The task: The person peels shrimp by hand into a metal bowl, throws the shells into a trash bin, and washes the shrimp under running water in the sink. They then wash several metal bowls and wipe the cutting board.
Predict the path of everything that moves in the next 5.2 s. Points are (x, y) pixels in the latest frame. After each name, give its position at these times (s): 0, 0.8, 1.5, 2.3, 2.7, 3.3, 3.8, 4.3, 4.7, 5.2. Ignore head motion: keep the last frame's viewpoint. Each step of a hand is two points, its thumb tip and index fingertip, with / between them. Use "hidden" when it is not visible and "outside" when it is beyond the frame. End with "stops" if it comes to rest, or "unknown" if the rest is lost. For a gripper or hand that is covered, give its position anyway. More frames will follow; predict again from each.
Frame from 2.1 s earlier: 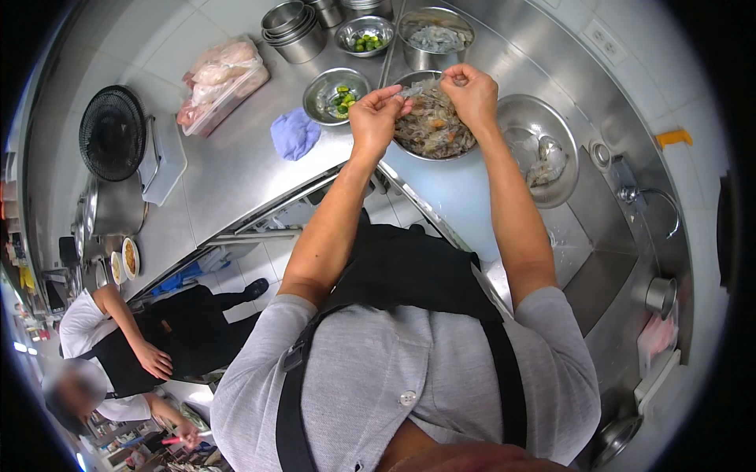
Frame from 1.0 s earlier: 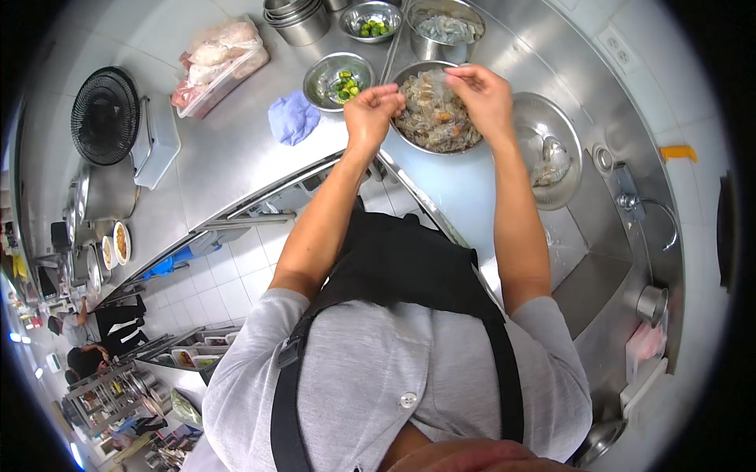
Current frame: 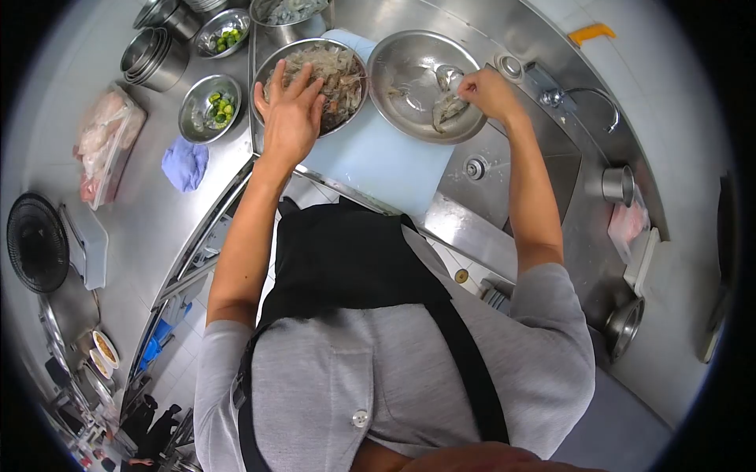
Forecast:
raw grey shrimp: hidden (434, 82) (351, 57) (290, 75) (280, 74) (284, 73) (283, 74) (286, 76) (288, 77) (279, 76)
left hand: (318, 97)/(321, 77) (312, 76)/(307, 70) (342, 65)/(339, 47) (282, 83)/(278, 71) (273, 73)/(276, 67) (284, 78)/(288, 73) (274, 80)/(280, 73) (290, 80)/(283, 70) (279, 78)/(282, 74) (281, 78)/(278, 74)
right hand: (463, 93)/(465, 92) (436, 83)/(434, 80) (368, 61)/(364, 54) (300, 76)/(308, 71) (290, 71)/(291, 63) (289, 71)/(291, 69) (292, 68)/(285, 62) (295, 74)/(293, 66) (291, 80)/(290, 74) (287, 77)/(287, 72)

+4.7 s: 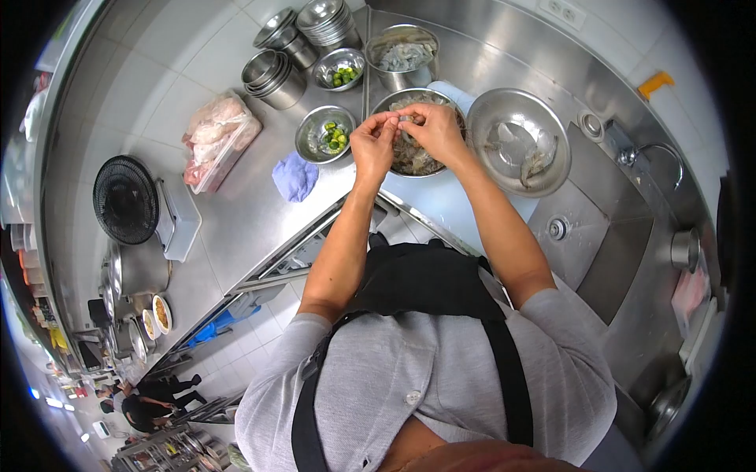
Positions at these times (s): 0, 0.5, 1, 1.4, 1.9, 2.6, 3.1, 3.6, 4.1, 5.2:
raw grey shrimp: (402, 120) (394, 118) (393, 118) (393, 116) (394, 114) (395, 101) (395, 102) hidden hidden hidden
raw grey shrimp: hidden hidden hidden hidden hidden hidden hidden hidden (526, 173) (506, 147)
left hand: (394, 119)/(396, 116) (396, 120)/(393, 116) (382, 119)/(383, 112) (392, 117)/(389, 115) (394, 118)/(391, 115) (383, 100)/(384, 92) (387, 99)/(387, 93) (382, 28)/(380, 20) (432, 77)/(433, 69) (454, 106)/(454, 96)
right hand: (404, 123)/(404, 118) (401, 120)/(401, 116) (402, 117)/(401, 107) (401, 120)/(399, 113) (400, 114)/(400, 110) (410, 109)/(407, 99) (415, 109)/(415, 105) (506, 113)/(507, 111) (531, 161)/(530, 161) (520, 144)/(521, 137)

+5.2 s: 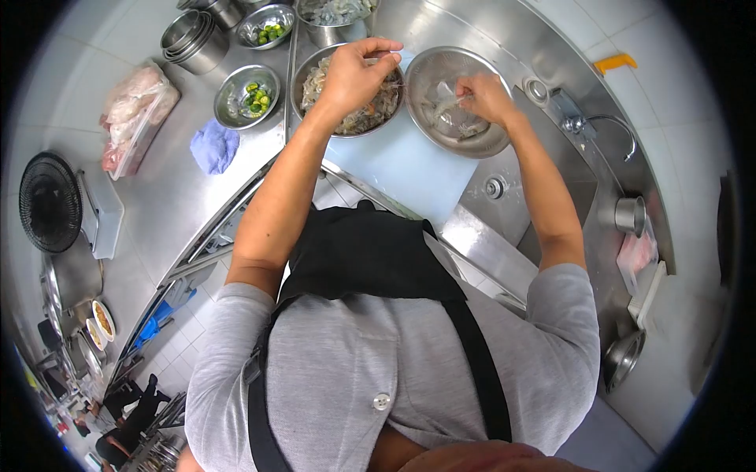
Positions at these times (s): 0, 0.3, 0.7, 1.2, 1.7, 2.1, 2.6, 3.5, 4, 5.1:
raw grey shrimp: (448, 105) (419, 58) (354, 59) (333, 66) (322, 57) (327, 58) (332, 56) (335, 62) (331, 59) (323, 65)
left hand: (396, 59)/(396, 49) (399, 62)/(395, 49) (349, 64)/(345, 51) (329, 68)/(323, 57) (310, 56)/(313, 52) (330, 66)/(330, 58) (330, 63)/(331, 60) (325, 65)/(324, 57) (328, 67)/(325, 59) (318, 68)/(320, 64)
right hand: (464, 103)/(464, 96) (431, 65)/(434, 49) (356, 71)/(361, 61) (336, 70)/(347, 67) (340, 63)/(342, 55) (334, 62)/(337, 57) (336, 56)/(339, 50) (342, 56)/(341, 53) (339, 61)/(341, 57) (330, 66)/(328, 59)

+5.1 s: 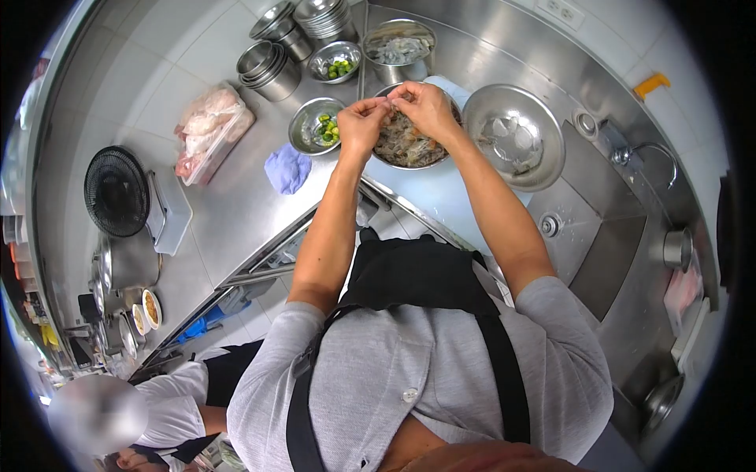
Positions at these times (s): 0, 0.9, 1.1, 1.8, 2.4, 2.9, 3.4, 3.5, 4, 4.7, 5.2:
raw grey shrimp: (389, 103) (392, 103) (387, 114) (379, 100) (370, 107) (357, 120) (370, 93) (401, 45) hidden hidden hidden
raw grey shrimp: (527, 164) (527, 164) (527, 164) hidden hidden hidden hidden hidden (525, 161) (502, 124) (389, 105)
left hand: (385, 105)/(386, 101) (383, 114)/(381, 107) (376, 117)/(374, 109) (372, 111)/(367, 105) (352, 126)/(349, 119) (347, 138)/(343, 130) (356, 139)/(355, 132) (371, 131)/(371, 125) (396, 108)/(394, 102) (428, 121)/(422, 110) (385, 111)/(387, 101)
right hand: (394, 104)/(392, 97) (404, 101)/(405, 95) (412, 86)/(412, 78) (387, 96)/(388, 93) (399, 89)/(400, 84) (358, 124)/(360, 121) (373, 78)/(381, 76) (397, 35)/(404, 29) (530, 143)/(527, 137) (508, 134)/(506, 117) (411, 97)/(407, 89)

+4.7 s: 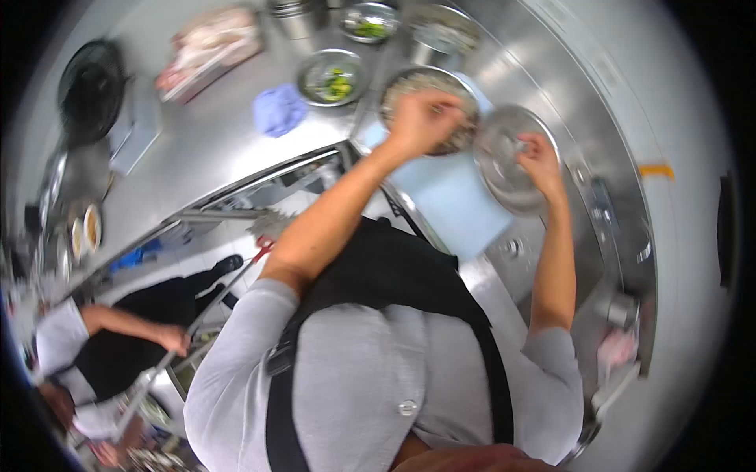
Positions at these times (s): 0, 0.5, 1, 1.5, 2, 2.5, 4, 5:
raw grey shrimp: (519, 146) (424, 94) (386, 79) (393, 82) (371, 76) (357, 80) (380, 82) (397, 81)
left hand: (460, 116)/(458, 103) (425, 89)/(430, 80) (388, 87)/(390, 74) (393, 92)/(392, 85) (384, 73)/(380, 71) (373, 86)/(373, 78) (388, 75)/(387, 77) (399, 93)/(395, 84)
right hand: (518, 156)/(521, 140) (449, 86)/(446, 76) (404, 66)/(402, 61) (409, 73)/(414, 70) (390, 60)/(388, 56) (379, 67)/(381, 60) (406, 62)/(397, 56) (410, 67)/(403, 61)

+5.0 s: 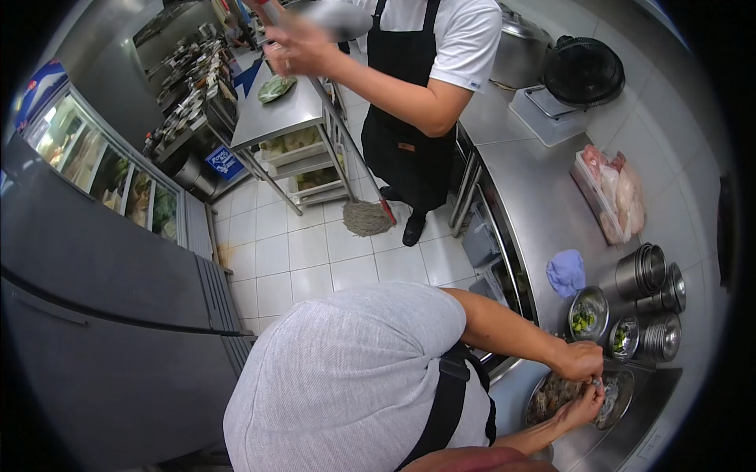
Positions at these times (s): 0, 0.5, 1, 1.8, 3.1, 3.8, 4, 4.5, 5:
wide steel mixing bowl: hidden (550, 459) (550, 459) (550, 459) (550, 459) (550, 459) (550, 459) outside outside
left hand: (584, 381)/(589, 378) (593, 369)/(594, 367) (590, 370)/(594, 365) (589, 380)/(594, 371) (619, 368)/(625, 363) (615, 374)/(623, 366) (574, 347)/(577, 341) (544, 350)/(547, 345) (490, 403)/(494, 402)
right hand: (596, 384)/(599, 378) (594, 376)/(594, 377) (592, 377)/(594, 378) (590, 383)/(590, 384) (585, 416)/(588, 415) outside outside outside outside

